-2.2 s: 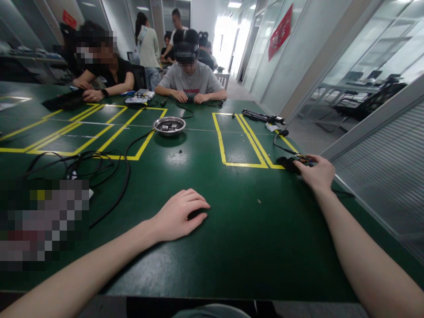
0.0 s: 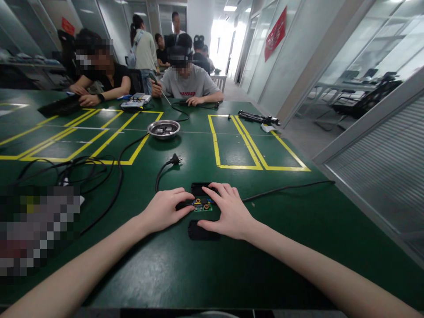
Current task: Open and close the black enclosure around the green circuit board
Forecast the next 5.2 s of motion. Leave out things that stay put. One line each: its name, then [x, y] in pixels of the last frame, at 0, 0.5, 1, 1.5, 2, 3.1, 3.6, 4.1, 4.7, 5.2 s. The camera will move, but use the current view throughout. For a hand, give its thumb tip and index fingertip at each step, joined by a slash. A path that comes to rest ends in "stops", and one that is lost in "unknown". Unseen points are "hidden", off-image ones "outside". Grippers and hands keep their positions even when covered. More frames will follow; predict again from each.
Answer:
black enclosure base: [203, 231] [202, 226] [203, 221] [203, 221] [203, 221] [203, 213] stops
left hand: [192, 207]/[194, 202] [193, 205]/[195, 199] [191, 206]/[192, 206] [185, 216]/[186, 217] [184, 211]/[186, 213] [188, 207]/[184, 215] [190, 193]/[191, 187] [191, 194]/[191, 187] [190, 199]/[192, 190] [191, 200]/[191, 192]
right hand: [198, 224]/[200, 190] [201, 219]/[202, 193] [220, 205]/[219, 206] [221, 215]/[219, 216] [219, 212]/[217, 214] [215, 205]/[219, 212] [216, 190]/[213, 184] [213, 195]/[211, 188] [215, 200]/[207, 189] [213, 200]/[207, 192]

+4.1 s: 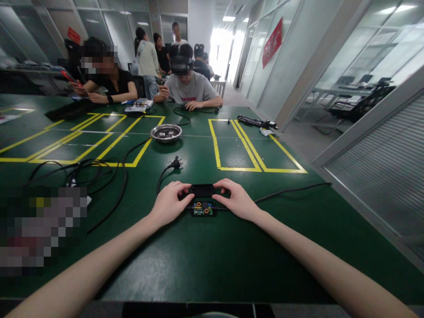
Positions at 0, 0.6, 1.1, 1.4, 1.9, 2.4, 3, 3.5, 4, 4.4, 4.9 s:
black enclosure lid: [202, 190] [203, 195] [203, 197] [203, 199] [203, 204] stops
left hand: [192, 195]/[193, 189] [192, 199]/[193, 191] [192, 200]/[193, 193] [190, 199]/[193, 196] [191, 199]/[195, 197] [194, 205]/[197, 203] [200, 207]/[196, 207] [205, 206]/[200, 206] [200, 220]/[209, 202] [201, 214]/[209, 201] [203, 210]/[204, 203]
right hand: [213, 196]/[211, 189] [215, 201]/[208, 190] [214, 200]/[208, 193] [213, 200]/[209, 197] [215, 211]/[209, 201] [216, 216]/[208, 203] [210, 219]/[210, 211] [205, 219]/[199, 204] [206, 214]/[199, 203] [204, 216]/[205, 204] [206, 217]/[199, 196]

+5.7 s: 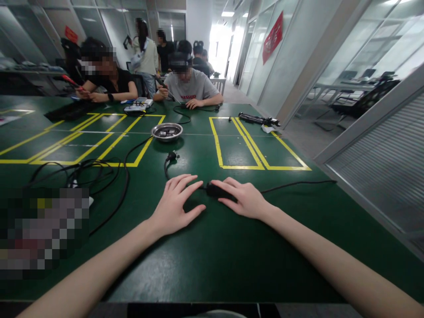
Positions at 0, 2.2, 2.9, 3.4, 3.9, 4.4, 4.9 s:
green circuit board with attached power cord: hidden [294, 162] [290, 160] [292, 159] [278, 164] [214, 222] [212, 215]
black enclosure base: [219, 194] [280, 164] [277, 162] [279, 164] [267, 166] [211, 238] [214, 239]
black enclosure lid: [219, 189] [285, 155] hidden hidden hidden [200, 216] [206, 196]
left hand: [202, 204]/[203, 186] [200, 214]/[207, 206] [200, 215]/[208, 206] [200, 217]/[206, 211] [200, 219]/[207, 214] [207, 227]/[208, 212] [201, 230]/[210, 204]
right hand: [220, 197]/[211, 182] [288, 156]/[286, 159] [279, 162]/[283, 161] [283, 162]/[293, 155] [271, 169]/[273, 164] [219, 227]/[207, 218] [216, 220]/[208, 212]

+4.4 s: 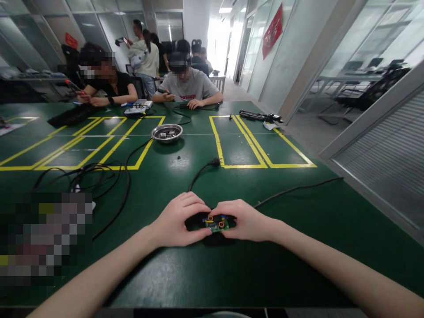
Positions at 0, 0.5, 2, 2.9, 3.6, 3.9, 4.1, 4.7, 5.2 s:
green circuit board with attached power cord: [217, 223] [215, 216] [204, 203] [204, 199] [205, 197] [205, 197] [203, 197] [203, 209] [205, 208]
black enclosure base: [215, 240] [217, 241] [205, 217] [203, 215] [204, 212] stops
black enclosure lid: [202, 218] [208, 198] [199, 190] [201, 185] stops
left hand: [210, 229]/[211, 214] [204, 232]/[212, 205] [191, 202]/[194, 196] [193, 198]/[196, 196] [193, 197]/[194, 198] [193, 196]/[194, 197] [192, 196]/[193, 197] [186, 209]/[186, 212] [190, 210]/[189, 212]
right hand: [222, 228]/[210, 220] [219, 222]/[211, 214] [215, 212]/[216, 204] [213, 208]/[215, 200] [214, 206]/[215, 197] [215, 203]/[215, 196] [220, 194]/[219, 198] [219, 206]/[217, 209] [220, 202]/[217, 206]

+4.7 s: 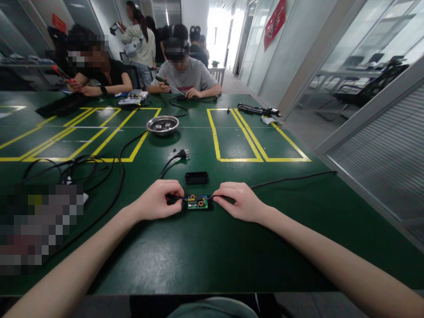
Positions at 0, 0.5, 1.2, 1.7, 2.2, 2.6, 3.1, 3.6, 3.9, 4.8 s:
black enclosure lid: [197, 178] [197, 178] [197, 178] [197, 178] [199, 179] [200, 184] stops
left hand: [181, 202]/[181, 205] [184, 203]/[183, 205] [186, 196]/[182, 202] [186, 198]/[181, 204] [187, 186]/[189, 181] [189, 187]/[188, 185] [188, 188]/[187, 187] stops
right hand: [214, 199]/[212, 202] [215, 195]/[213, 199] [213, 194]/[214, 199] [213, 193]/[216, 199] [213, 186]/[206, 183] [213, 188]/[211, 190] [212, 190]/[214, 187] [212, 190]/[208, 180] stops

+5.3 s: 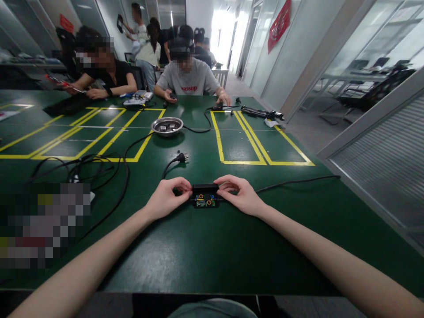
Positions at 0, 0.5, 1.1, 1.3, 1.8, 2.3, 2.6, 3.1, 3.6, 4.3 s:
black enclosure lid: [205, 189] [203, 194] [204, 199] [204, 199] [208, 200] [209, 201] [209, 202] [211, 201] [207, 200] [206, 200]
left hand: [192, 193]/[192, 194] [190, 200]/[192, 196] [196, 210]/[197, 196] [195, 210]/[195, 199] [202, 207]/[204, 197] [204, 209]/[202, 201] [208, 210]/[204, 199] [208, 210]/[206, 195] [207, 202]/[205, 200] [206, 206]/[205, 197]
right hand: [217, 192]/[213, 185] [216, 197]/[215, 198] [215, 205]/[212, 200] [214, 207]/[210, 200] [212, 206]/[207, 197] [209, 209]/[206, 199] [210, 208]/[207, 200] [212, 208]/[207, 197] [217, 204]/[205, 197] [211, 213]/[199, 197]

